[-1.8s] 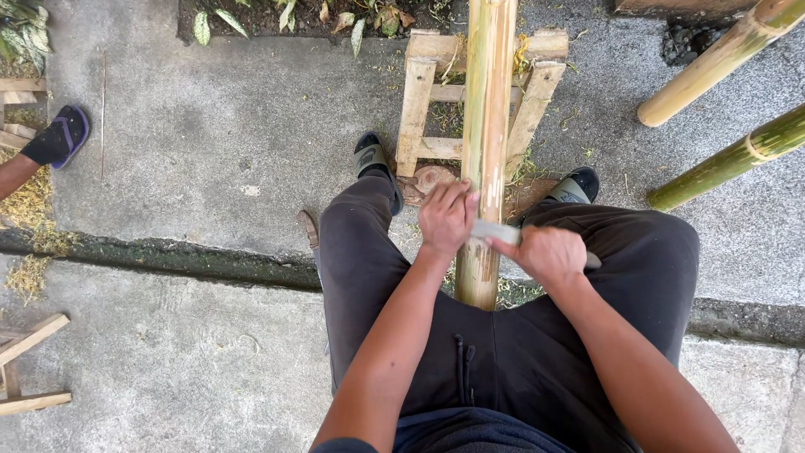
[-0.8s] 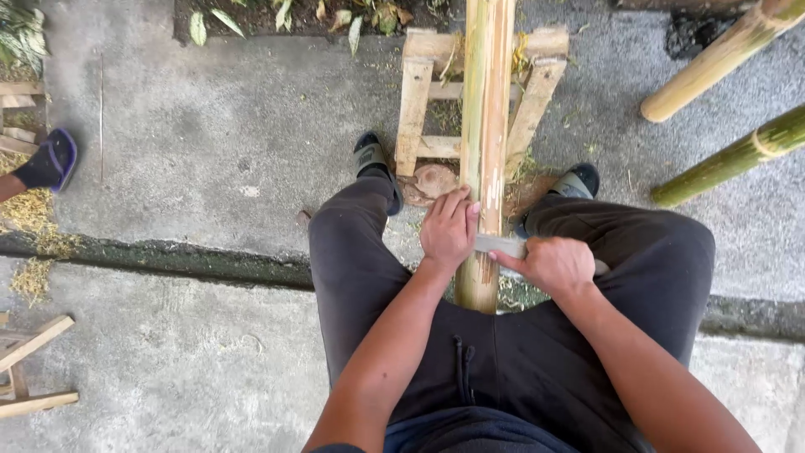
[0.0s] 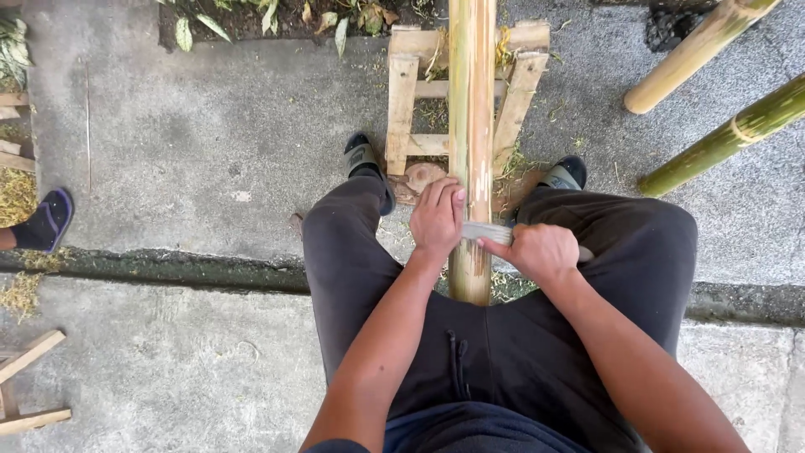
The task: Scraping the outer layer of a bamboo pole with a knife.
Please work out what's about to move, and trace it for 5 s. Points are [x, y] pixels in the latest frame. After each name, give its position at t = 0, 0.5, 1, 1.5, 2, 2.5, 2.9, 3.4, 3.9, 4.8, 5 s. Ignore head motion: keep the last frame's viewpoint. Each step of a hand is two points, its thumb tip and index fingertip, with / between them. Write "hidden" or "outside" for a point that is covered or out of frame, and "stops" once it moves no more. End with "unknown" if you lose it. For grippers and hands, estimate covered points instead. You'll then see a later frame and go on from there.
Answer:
large knife with a dark handle: [506, 234] [509, 241] [506, 226] [508, 235] [508, 227] [510, 225] [510, 224] [510, 201] [511, 203] [507, 136] [506, 117]
left hand: [461, 191]/[459, 190] [466, 199]/[463, 190] [459, 185]/[457, 186] [462, 191]/[459, 191] [462, 178]/[458, 183] [459, 176]/[459, 170] [460, 174]/[459, 171] [462, 154]/[458, 164] [463, 155]/[463, 150] [464, 79]/[461, 81] [463, 60]/[460, 64]
right hand: [481, 245]/[526, 250] [486, 254]/[531, 257] [484, 239]/[528, 246] [484, 246]/[529, 250] [484, 236]/[529, 241] [484, 236]/[530, 240] [484, 234]/[531, 238] [484, 214]/[529, 221] [484, 215]/[531, 221] [478, 143]/[524, 157] [476, 123]/[522, 139]

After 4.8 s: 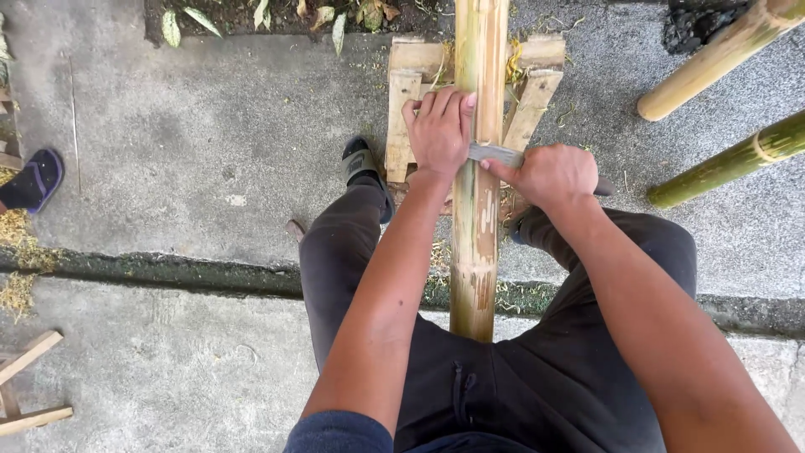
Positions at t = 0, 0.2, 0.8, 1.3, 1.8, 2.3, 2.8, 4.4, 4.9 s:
large knife with a dark handle: [516, 159] [515, 138] [521, 45] [551, 20] [583, 30] [525, 70] [523, 102] [532, 76] [540, 56]
left hand: [469, 97]/[466, 96] [469, 74]/[464, 75] unknown
right hand: [484, 167]/[533, 179] [481, 145]/[532, 160] [487, 54]/[540, 67] [542, 34]/[541, 95] [580, 39]/[563, 95] [526, 85]/[547, 115] [493, 121]/[551, 120] [502, 96]/[559, 97] [524, 75]/[567, 61]

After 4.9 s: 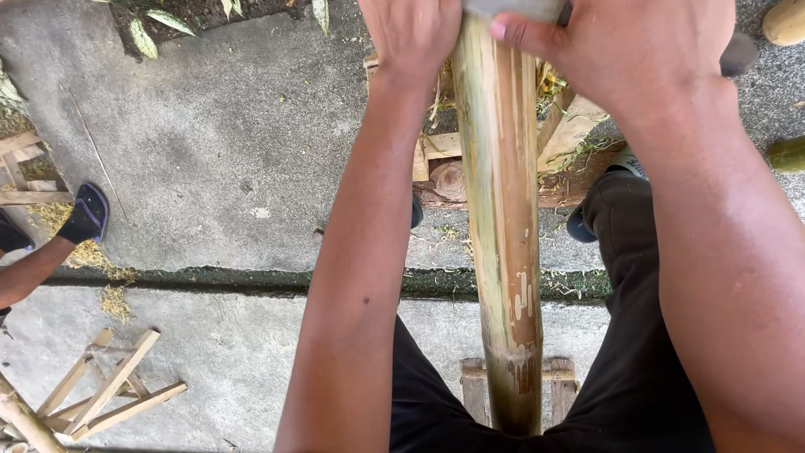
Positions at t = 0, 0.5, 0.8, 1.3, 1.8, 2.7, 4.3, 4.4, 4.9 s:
large knife with a dark handle: [548, 8] [548, 54] [544, 64] [548, 44] [559, 12] [564, 20] outside outside [731, 42]
right hand: [523, 58]/[589, 19] [511, 78]/[585, 63] [502, 102]/[595, 84] [506, 86]/[597, 73] [521, 62]/[595, 57] [521, 62]/[614, 60] outside/[618, 11] outside/[631, 4] [645, 84]/[633, 108]

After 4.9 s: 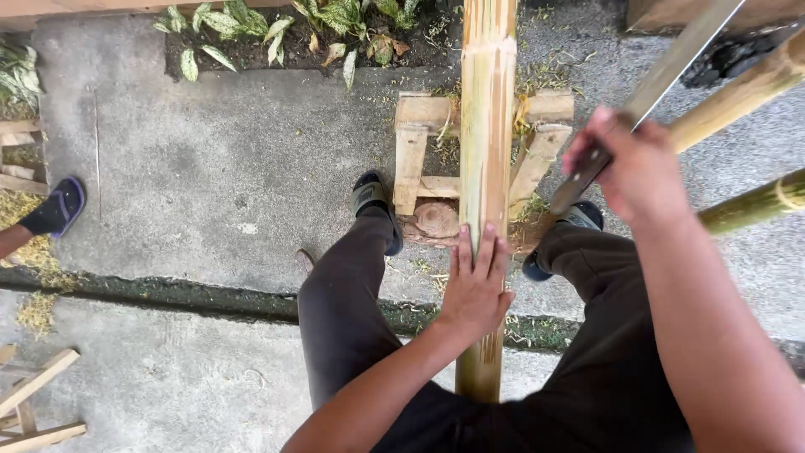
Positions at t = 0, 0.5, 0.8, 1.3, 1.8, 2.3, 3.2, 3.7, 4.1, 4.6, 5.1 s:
large knife with a dark handle: [645, 98] [511, 304] [511, 306] [509, 295] [510, 290] [513, 284] [515, 278] [513, 278] [514, 276] [513, 275] [514, 282]
left hand: [514, 294]/[502, 240] [454, 285]/[450, 281] [467, 253]/[462, 241] [469, 252]/[462, 247] [468, 245]/[461, 231] [470, 243]/[461, 224] [466, 236]/[458, 219] [465, 235]/[458, 218] [466, 229]/[458, 213] [466, 227]/[462, 215] [468, 231]/[464, 220]
right hand: [601, 117]/[594, 132] [494, 305]/[537, 307] [483, 313]/[531, 312] [480, 308]/[529, 310] [480, 300]/[529, 299] [482, 297]/[533, 297] [482, 292]/[533, 292] stops

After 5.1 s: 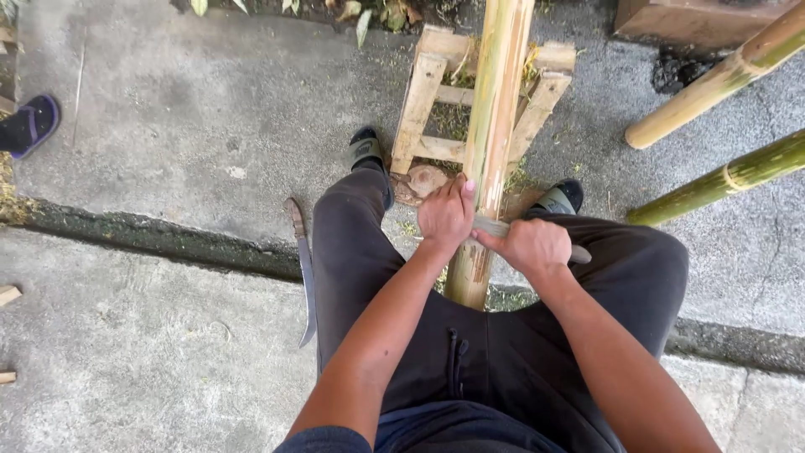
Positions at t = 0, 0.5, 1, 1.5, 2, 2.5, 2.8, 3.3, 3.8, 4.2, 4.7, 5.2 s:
large knife with a dark handle: [506, 230] [506, 217] [506, 227] [510, 207] [511, 197] [511, 205] [514, 192] [518, 184] [518, 175] [518, 167] [518, 117] [561, 3]
left hand: [468, 177]/[461, 173] [466, 174]/[463, 175] [470, 179]/[464, 183] [471, 166]/[466, 176] [474, 153]/[469, 163] [473, 152]/[470, 162] [476, 137]/[474, 150] [477, 128]/[474, 145] [477, 126]/[475, 146] [481, 115]/[477, 143] [479, 64]/[474, 77] unknown
right hand: [475, 233]/[519, 243] [477, 228]/[521, 234] [478, 229]/[522, 236] [480, 220]/[525, 224] [481, 210]/[524, 215] [483, 208]/[526, 210] [485, 198]/[532, 204] [485, 189]/[534, 195] [485, 186]/[534, 192] [488, 175]/[536, 181] [489, 127]/[543, 143] [530, 4]/[553, 35]

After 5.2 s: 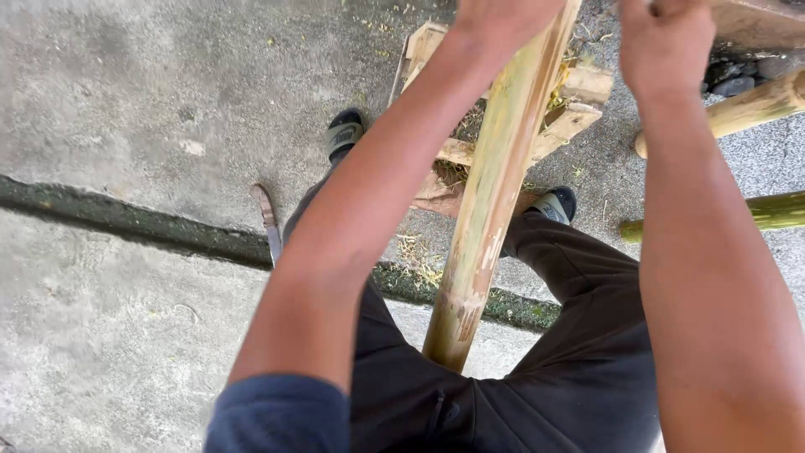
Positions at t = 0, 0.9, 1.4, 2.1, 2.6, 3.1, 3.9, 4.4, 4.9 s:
large knife with a dark handle: [654, 8] [565, 280] [563, 271] [535, 261] [538, 249] [537, 256] [535, 273] [542, 245] [548, 228]
right hand: [613, 2]/[628, 46] [563, 259]/[552, 274] [556, 263]/[555, 282] [507, 275]/[557, 281] [509, 264]/[558, 273] [508, 258]/[560, 263] [503, 287]/[556, 291] [510, 259]/[561, 267] [514, 241]/[568, 251]

